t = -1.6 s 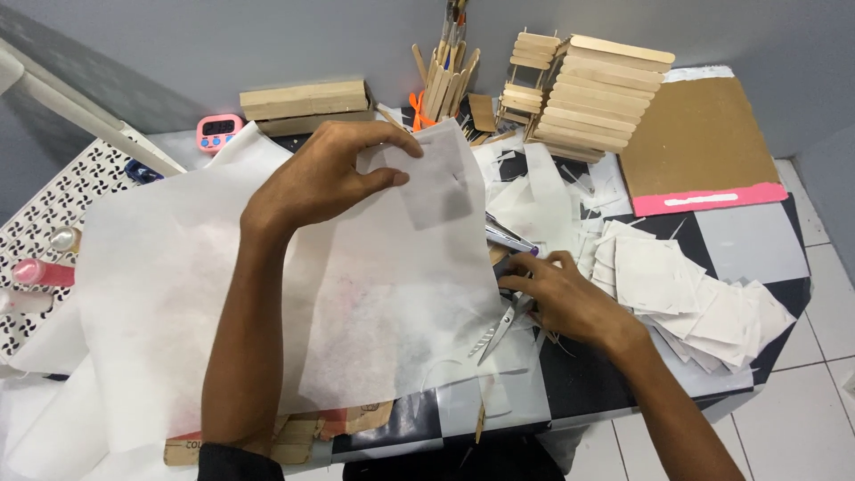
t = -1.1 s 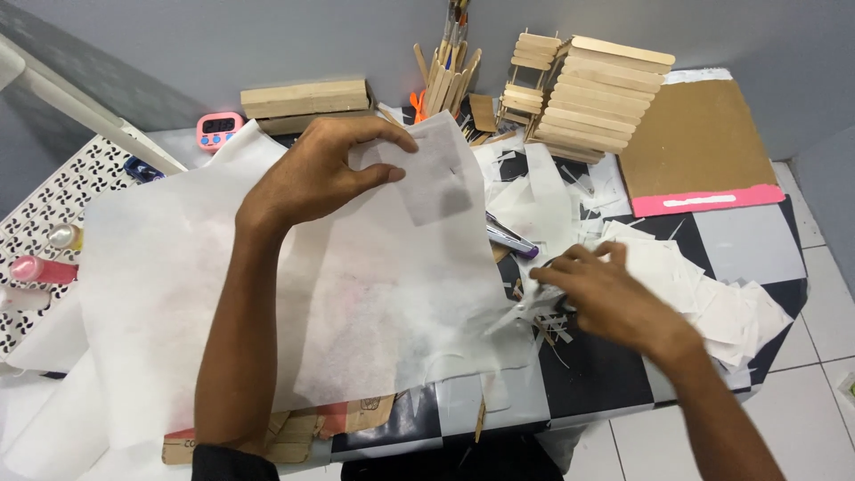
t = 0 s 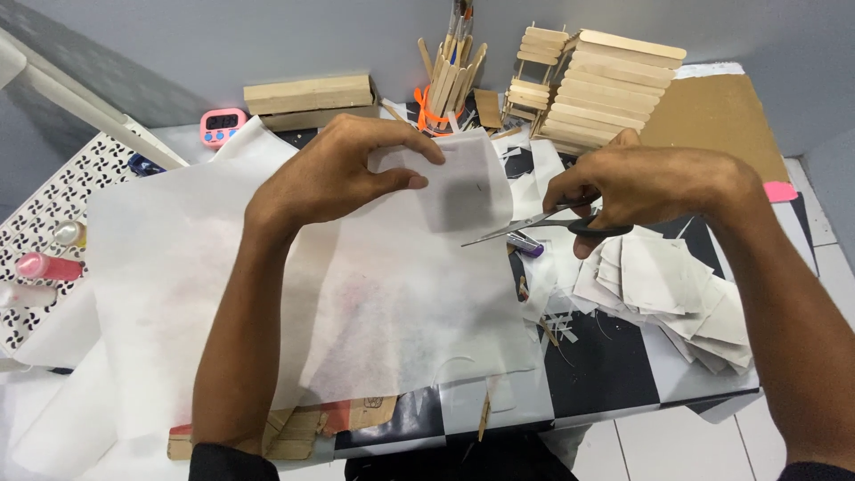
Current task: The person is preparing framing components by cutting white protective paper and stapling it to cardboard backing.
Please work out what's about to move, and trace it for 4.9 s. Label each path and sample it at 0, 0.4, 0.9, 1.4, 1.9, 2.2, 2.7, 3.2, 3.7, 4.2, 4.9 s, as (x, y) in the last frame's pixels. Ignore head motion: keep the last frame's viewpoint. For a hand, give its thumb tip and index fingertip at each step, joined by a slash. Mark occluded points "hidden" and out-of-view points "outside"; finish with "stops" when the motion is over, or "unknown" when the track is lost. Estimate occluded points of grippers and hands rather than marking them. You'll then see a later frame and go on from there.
black-handled scissors: (545, 220) (550, 217) (550, 213) (540, 223) (537, 221) (534, 220) (531, 221) (526, 228) (502, 248) (495, 250) (492, 247)
large white paper sheet: (305, 287) (309, 287) (309, 283) (311, 285) (310, 285) (311, 285) (313, 285) (314, 286) (323, 277) (325, 270) (324, 265)
small stapled white paper square: (461, 184) (466, 182) (464, 171) (471, 178) (470, 172) (471, 173) (475, 172) (473, 172) (478, 153) (479, 146) (484, 139)
left hand: (423, 188)/(439, 164) (426, 187)/(441, 162) (423, 181)/(440, 156) (431, 183)/(448, 157) (429, 178)/(446, 153) (431, 180)/(449, 153) (435, 178)/(452, 151) (434, 177)/(452, 150) (439, 164)/(456, 134) (436, 151)/(452, 125) (442, 149)/(455, 122)
right hand: (579, 260)/(557, 230) (583, 260)/(574, 229) (587, 256)/(590, 229) (574, 261)/(569, 235) (577, 235)/(568, 241) (566, 260)/(556, 234) (563, 251)/(545, 234) (555, 269)/(537, 238) (516, 295)/(506, 251) (499, 297)/(497, 255) (488, 298)/(488, 252)

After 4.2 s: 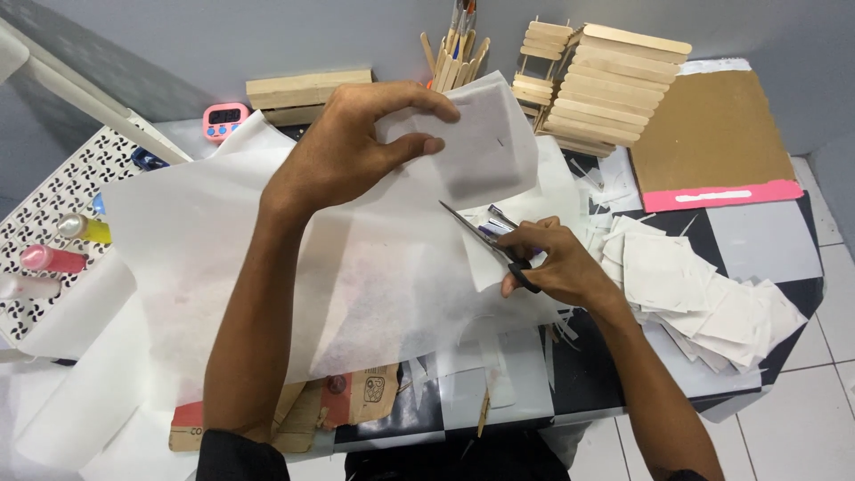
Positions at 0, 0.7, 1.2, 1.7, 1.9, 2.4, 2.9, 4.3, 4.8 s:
black-handled scissors: (494, 246) (490, 242) (482, 239) (485, 238) (485, 238) (485, 238) (487, 235) (485, 221) (485, 220)
large white paper sheet: (323, 265) (321, 259) (324, 261) (322, 267) (321, 267) (320, 267) (329, 273) (335, 278) (335, 278)
small stapled white paper square: (478, 140) (484, 134) (490, 139) (479, 119) (478, 122) (478, 120) (494, 141) (510, 152) (511, 152)
left hand: (436, 146)/(452, 119) (441, 144)/(455, 116) (452, 142)/(466, 119) (421, 189)/(465, 86) (423, 189)/(468, 88) (423, 188)/(462, 76) (435, 202)/(484, 96) (451, 214)/(503, 118) (450, 212)/(501, 119)
right hand: (499, 293)/(497, 251) (488, 294)/(489, 248) (472, 288)/(483, 241) (477, 293)/(484, 245) (476, 291)/(482, 244) (478, 293)/(483, 242) (476, 287)/(483, 239) (474, 267)/(481, 235) (469, 271)/(481, 235)

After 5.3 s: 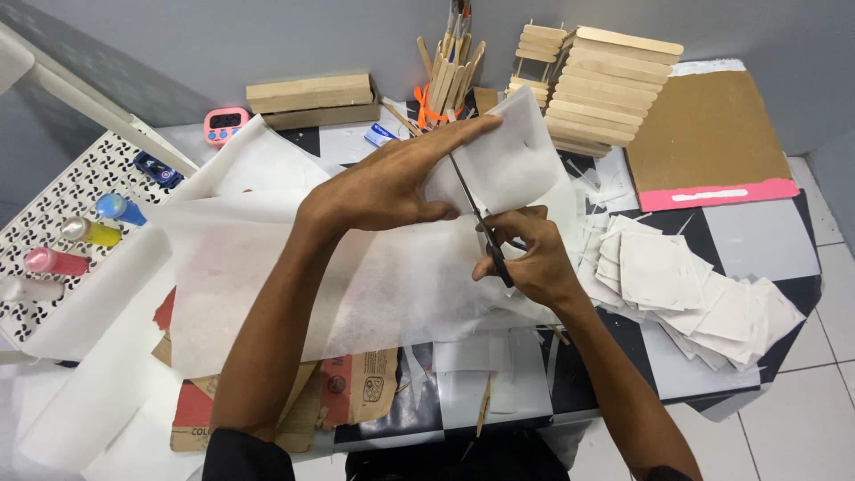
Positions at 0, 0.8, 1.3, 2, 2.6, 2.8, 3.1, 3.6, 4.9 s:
black-handled scissors: (482, 222) (483, 221) (485, 221) (452, 237) (461, 254) (461, 254) (461, 254) (456, 257) (438, 261)
large white paper sheet: (334, 278) (336, 280) (338, 280) (272, 266) stops
small stapled white paper square: (506, 154) (510, 147) (515, 153) (415, 129) (461, 137) (459, 141) (431, 167) (424, 174) (380, 205)
left hand: (450, 216)/(499, 119) (452, 227)/(495, 118) (457, 227)/(496, 118) (402, 133)/(391, 90) (441, 152)/(434, 111) (452, 190)/(444, 151) (439, 222)/(422, 184) (432, 223)/(412, 189) (410, 230)/(384, 218)
right hand: (467, 274)/(478, 235) (472, 279)/(483, 235) (475, 277)/(485, 236) (498, 248)/(488, 259) (480, 189)/(476, 182) (474, 200)/(471, 195) (475, 244)/(469, 233) (477, 273)/(474, 248) (430, 297)/(431, 260)

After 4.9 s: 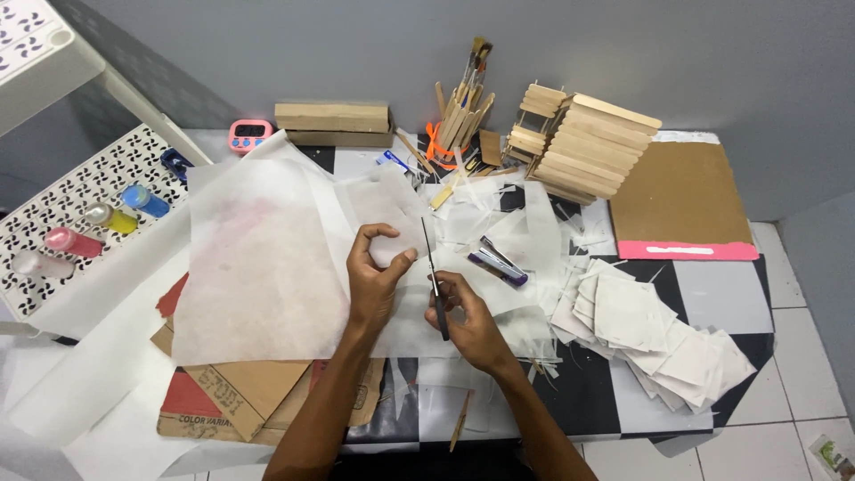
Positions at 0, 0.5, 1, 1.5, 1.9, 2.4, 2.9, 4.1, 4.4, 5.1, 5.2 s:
black-handled scissors: (434, 281) (444, 280) (446, 283) (456, 285) (457, 279) (465, 273) (498, 252) (500, 243) (461, 263) (441, 291) (439, 291)
small stapled white paper square: (387, 224) (394, 208) (396, 213) (409, 225) (418, 230) (426, 238) (444, 245) (409, 246) (385, 231) stops
left hand: (412, 249)/(390, 236) (429, 240)/(405, 223) (433, 246)/(409, 226) (442, 261)/(421, 236) (444, 267)/(427, 238) (453, 277)/(439, 245) (448, 291)/(443, 256) (439, 271)/(437, 255) (430, 255)/(425, 241) (421, 247)/(428, 232) (419, 247)/(428, 232)
right hand: (424, 312)/(428, 279) (429, 311)/(433, 276) (431, 318)/(438, 284) (438, 318)/(445, 284) (439, 313)/(448, 282) (445, 303)/(456, 275) (469, 275)/(486, 251) (460, 262)/(484, 245) (445, 294)/(450, 267) (423, 321)/(429, 285) (422, 321)/(428, 285)

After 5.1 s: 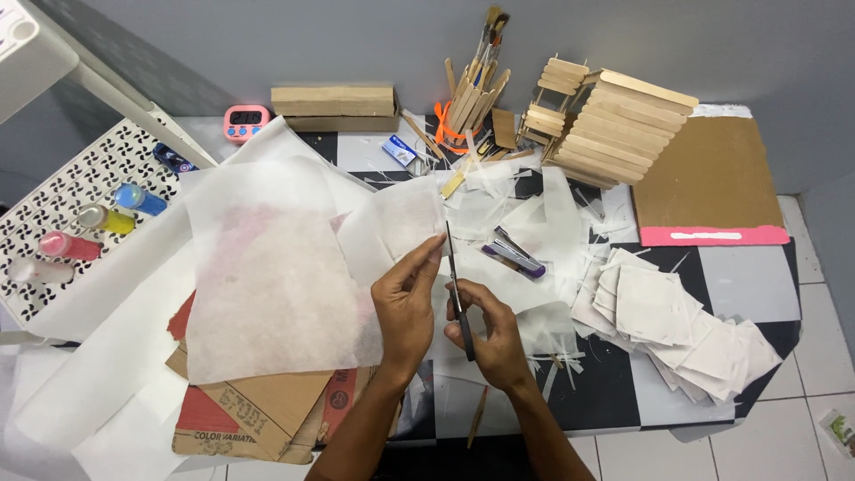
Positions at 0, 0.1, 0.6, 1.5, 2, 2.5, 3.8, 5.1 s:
black-handled scissors: (457, 291) (455, 291) (448, 291) (449, 287) (458, 282) (465, 277) (461, 280) (501, 247)
small stapled white paper square: (394, 232) (392, 234) (383, 229) (382, 233) (399, 234) (408, 237) (411, 237) (431, 221)
left hand: (437, 250)/(444, 233) (435, 249)/(444, 232) (430, 251)/(430, 240) (435, 258)/(425, 245) (449, 263)/(440, 247) (457, 264)/(448, 247) (454, 269)/(444, 252) (452, 263)/(448, 244)
right hand: (441, 325)/(444, 284) (439, 325)/(443, 284) (431, 325)/(435, 285) (430, 325)/(437, 289) (436, 318)/(445, 283) (441, 312)/(451, 276) (439, 314)/(449, 280) (460, 279)/(482, 250)

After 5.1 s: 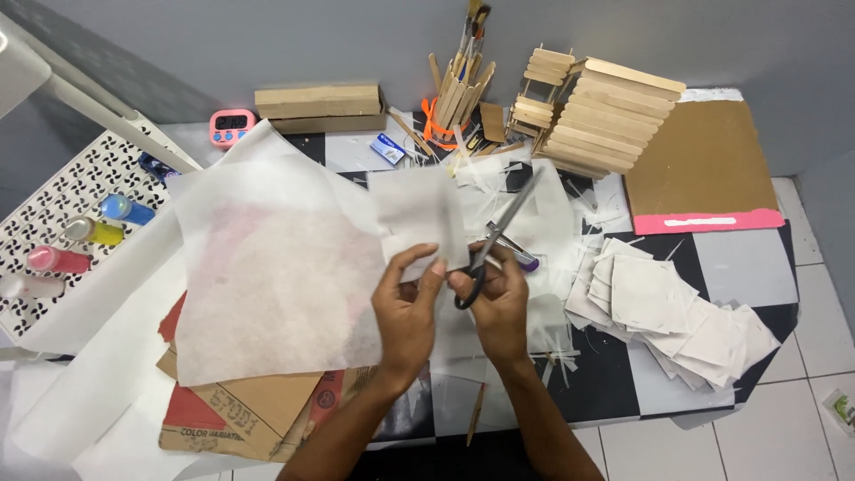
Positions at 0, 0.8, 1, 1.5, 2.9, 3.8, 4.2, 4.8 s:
black-handled scissors: (490, 243) (454, 289) (454, 284) (459, 275) (530, 228) (503, 249) (454, 279) (451, 286)
small stapled white paper square: (417, 220) (405, 205) (406, 205) (417, 210) (459, 241) (413, 258) (390, 230) (382, 228)
left hand: (439, 262)/(435, 243) (446, 252)/(429, 241) (444, 252)/(429, 240) (451, 259)/(436, 241) (461, 289)/(466, 261) (445, 280)/(439, 261) (434, 250)/(401, 227) (430, 249)/(395, 227)
right hand: (450, 277)/(472, 247) (432, 328)/(438, 278) (430, 327)/(438, 281) (434, 316)/(445, 274) (481, 256)/(509, 229) (453, 268)/(478, 251) (433, 307)/(439, 264) (434, 318)/(434, 276)

